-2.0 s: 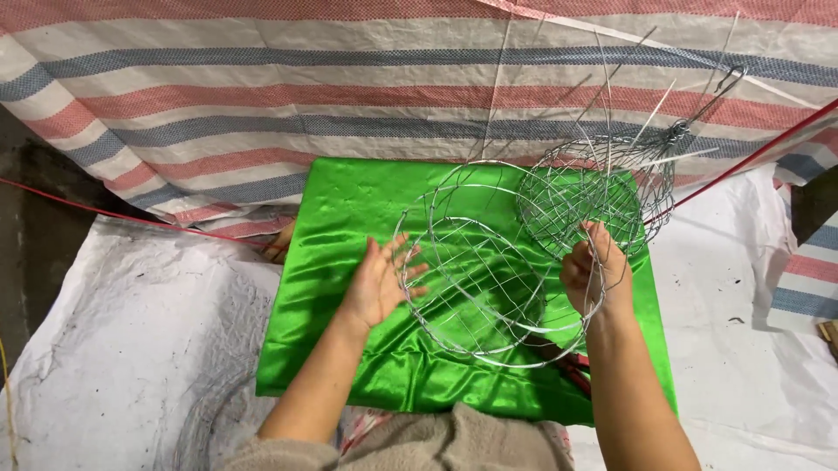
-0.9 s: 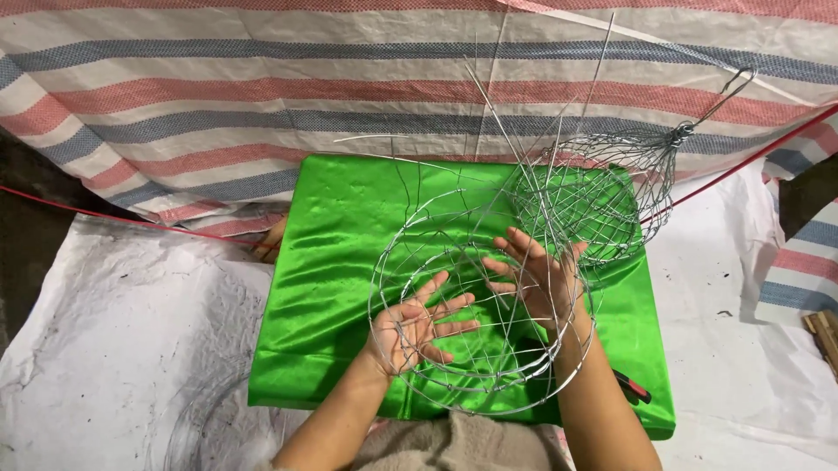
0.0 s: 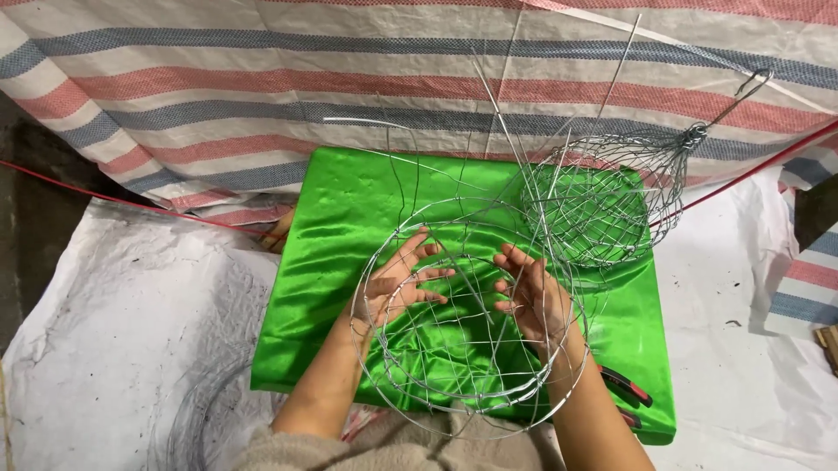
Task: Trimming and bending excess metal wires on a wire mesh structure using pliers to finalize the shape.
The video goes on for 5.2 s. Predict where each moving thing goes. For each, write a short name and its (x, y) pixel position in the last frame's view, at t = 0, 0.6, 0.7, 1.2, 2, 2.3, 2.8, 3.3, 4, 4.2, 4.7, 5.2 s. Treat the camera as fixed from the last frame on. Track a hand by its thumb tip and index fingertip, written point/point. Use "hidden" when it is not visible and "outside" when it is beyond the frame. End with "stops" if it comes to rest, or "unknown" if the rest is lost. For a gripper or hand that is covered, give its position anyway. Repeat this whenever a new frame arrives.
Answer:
unfinished wire basket with loose ends: (471, 311) (469, 310) (472, 310) (475, 306) (472, 291) (473, 293) (470, 279) (464, 275) (465, 297) (468, 300) (469, 296) (450, 213)
left hand: (396, 286)/(428, 231) (401, 274)/(434, 232) (401, 274)/(434, 233) (410, 268)/(424, 234) (364, 249)/(407, 250) (357, 250)/(404, 256) (355, 259)/(403, 242) (382, 269)/(409, 246) (394, 279)/(427, 260) (396, 278)/(431, 260) (395, 274)/(430, 258) (376, 248)/(397, 236)
right hand: (540, 256)/(505, 247) (540, 259)/(505, 249) (542, 260)/(506, 250) (550, 260)/(513, 249) (562, 267)/(533, 249) (563, 270)/(532, 252) (568, 269)/(542, 250) (566, 308)/(549, 243) (602, 266)/(530, 239) (606, 267)/(538, 253) (606, 266)/(537, 242) (536, 292)/(544, 274)

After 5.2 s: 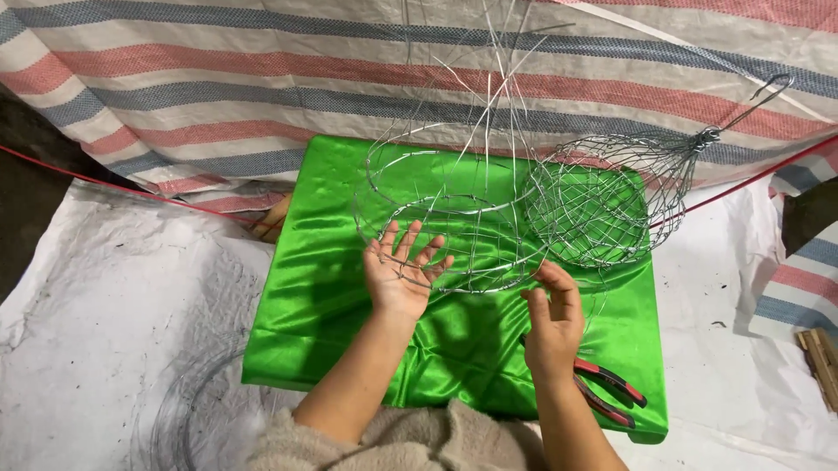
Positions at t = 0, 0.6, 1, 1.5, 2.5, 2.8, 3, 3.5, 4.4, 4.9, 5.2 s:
unfinished wire basket with loose ends: (452, 207) (461, 219) (463, 222) (468, 236) (442, 206) (435, 199) (441, 209) (465, 226) (438, 210) (445, 204) (454, 206)
left hand: (375, 240)/(397, 228) (398, 256)/(419, 248) (394, 255)/(426, 246) (407, 254)/(439, 246) (369, 246)/(394, 224) (353, 253)/(374, 223) (359, 251)/(384, 224) (379, 243)/(405, 226) (389, 274)/(382, 238) (389, 265)/(380, 237) (417, 274)/(413, 253)
right hand: (538, 290)/(545, 272) (486, 294)/(553, 255) (508, 318)/(530, 266) (521, 326)/(503, 324) (553, 312)/(564, 289) (507, 314)/(523, 297) (547, 283)/(546, 279) (537, 250)/(532, 260) (500, 270)/(511, 223) (501, 264)/(531, 200) (489, 266)/(508, 210)

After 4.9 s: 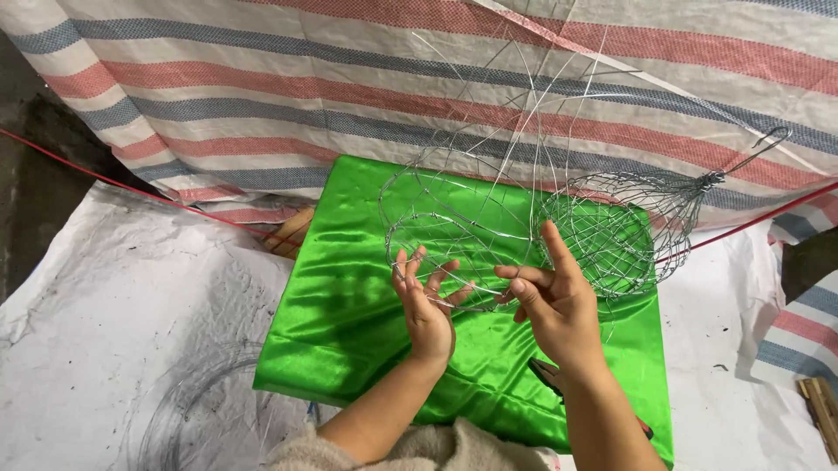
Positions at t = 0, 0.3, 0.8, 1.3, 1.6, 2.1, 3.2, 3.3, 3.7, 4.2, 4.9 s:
unfinished wire basket with loose ends: (465, 225) (471, 228) (472, 239) (477, 247) (484, 243) (489, 242) (489, 245) stops
red and black pliers: (587, 403) (587, 403) (587, 403) (587, 403) (587, 403) (588, 395) (498, 357) (497, 356) (496, 358) (499, 358) (504, 368)
left hand: (407, 279)/(399, 253) (430, 292)/(426, 272) (478, 295)/(529, 257) (491, 309)/(497, 281) (510, 300)/(490, 279) (506, 278)/(513, 275) (512, 280)/(508, 289) (515, 282)/(508, 290) (517, 281)/(508, 290) (518, 285)/(507, 293) (521, 294)/(509, 298)
right hand: (516, 284)/(547, 226) (503, 285)/(524, 234) (492, 317)/(511, 272) (497, 325)/(516, 293) (560, 342)/(574, 322) (570, 414)/(581, 391) (480, 364)/(473, 353) (479, 362)/(471, 354) (480, 363)/(477, 351) (471, 366)/(472, 348) (475, 372)/(479, 370)

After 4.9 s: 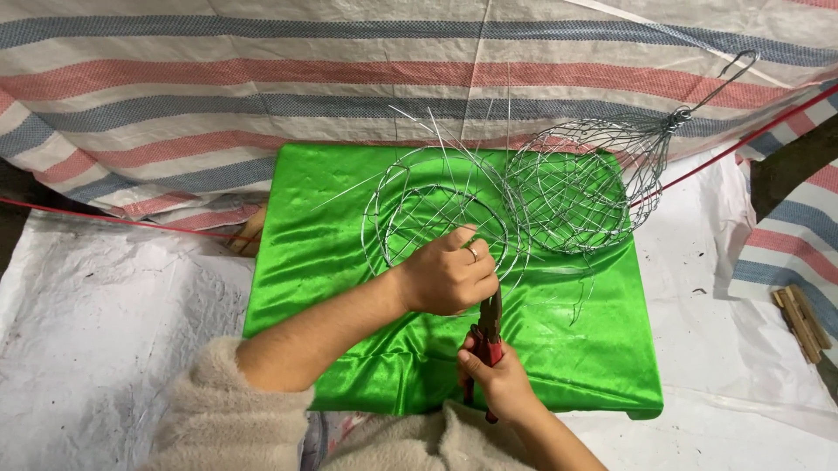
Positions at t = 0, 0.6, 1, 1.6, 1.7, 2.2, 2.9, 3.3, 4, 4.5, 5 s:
unfinished wire basket with loose ends: (445, 229) (444, 228) (447, 228) (436, 228) (431, 237) (434, 247) (419, 237) (413, 242) (411, 244) (391, 235) (413, 265)
red and black pliers: (487, 347) (505, 367) (532, 363) (559, 353) (555, 352) (547, 357) (547, 303) (483, 278) (510, 272) (532, 327) (514, 350)
left hand: (491, 275)/(480, 279) (484, 262)/(482, 264) (487, 272)/(484, 273) (451, 286)/(423, 255) (451, 300)/(429, 278) (490, 291)/(466, 297) (436, 258)/(418, 279) (438, 270)/(418, 286) (437, 274)/(430, 279) (369, 221)/(371, 210) (446, 319)/(438, 299)
right hand: (460, 353)/(465, 350) (492, 391)/(477, 360) (516, 379)/(503, 350) (541, 366)/(532, 336) (537, 365)/(527, 338) (528, 372)/(517, 343) (509, 311)/(514, 286) (457, 283)/(463, 270) (475, 290)/(483, 273) (516, 346)/(521, 312) (500, 343)/(501, 317)

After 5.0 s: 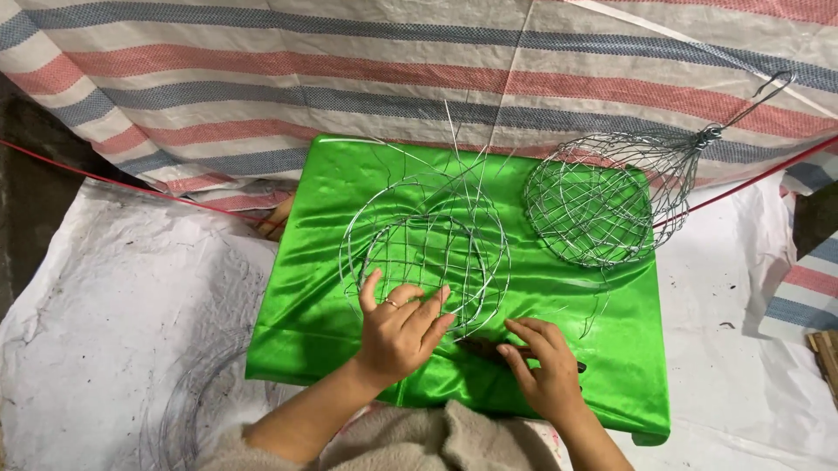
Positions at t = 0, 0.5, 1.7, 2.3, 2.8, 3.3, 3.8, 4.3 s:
unfinished wire basket with loose ends: (426, 259) (425, 261) (431, 256) (438, 253) (435, 252) (450, 249) (458, 254) (471, 260)
left hand: (452, 314)/(446, 294) (309, 279)/(297, 255) (348, 268)/(331, 246) (364, 269)/(346, 246) (363, 267)/(345, 245) (396, 296)/(369, 270) (401, 314)/(375, 277) (399, 270)/(404, 247)
right hand: (504, 349)/(508, 323) (479, 337)/(479, 323) (511, 287)/(525, 269) (463, 316)/(493, 263) (458, 324)/(500, 264) (441, 334)/(464, 293) (470, 334)/(488, 289) (514, 346)/(519, 315)

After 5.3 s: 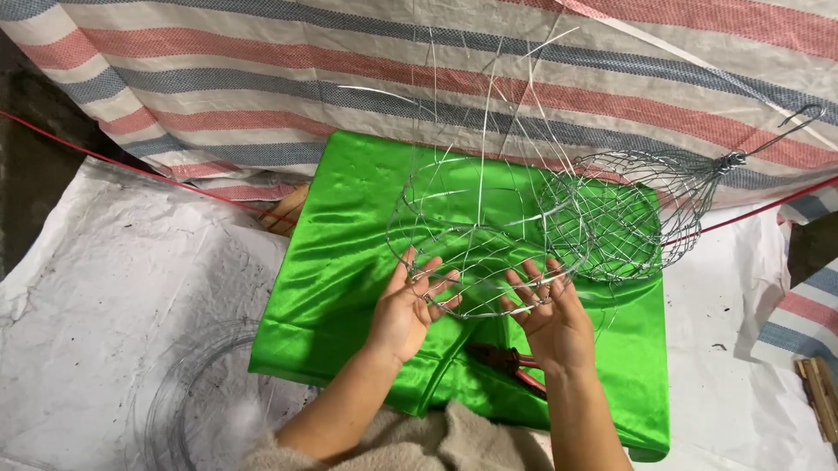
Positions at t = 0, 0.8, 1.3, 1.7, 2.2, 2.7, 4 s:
unfinished wire basket with loose ends: (482, 238) (450, 248) (476, 222) (484, 227) (473, 247) (470, 250) (472, 311)
left hand: (425, 278)/(412, 251) (399, 258)/(394, 241) (419, 252)/(395, 233) (450, 269)/(417, 234) (429, 291)/(401, 266) (421, 287)/(399, 260) (412, 237)/(439, 240)
right hand: (558, 285)/(550, 265) (527, 310)/(527, 286) (516, 320)/(512, 292) (532, 295)/(521, 270) (498, 326)/(493, 302) (491, 318)/(482, 306) (514, 367)/(501, 358)

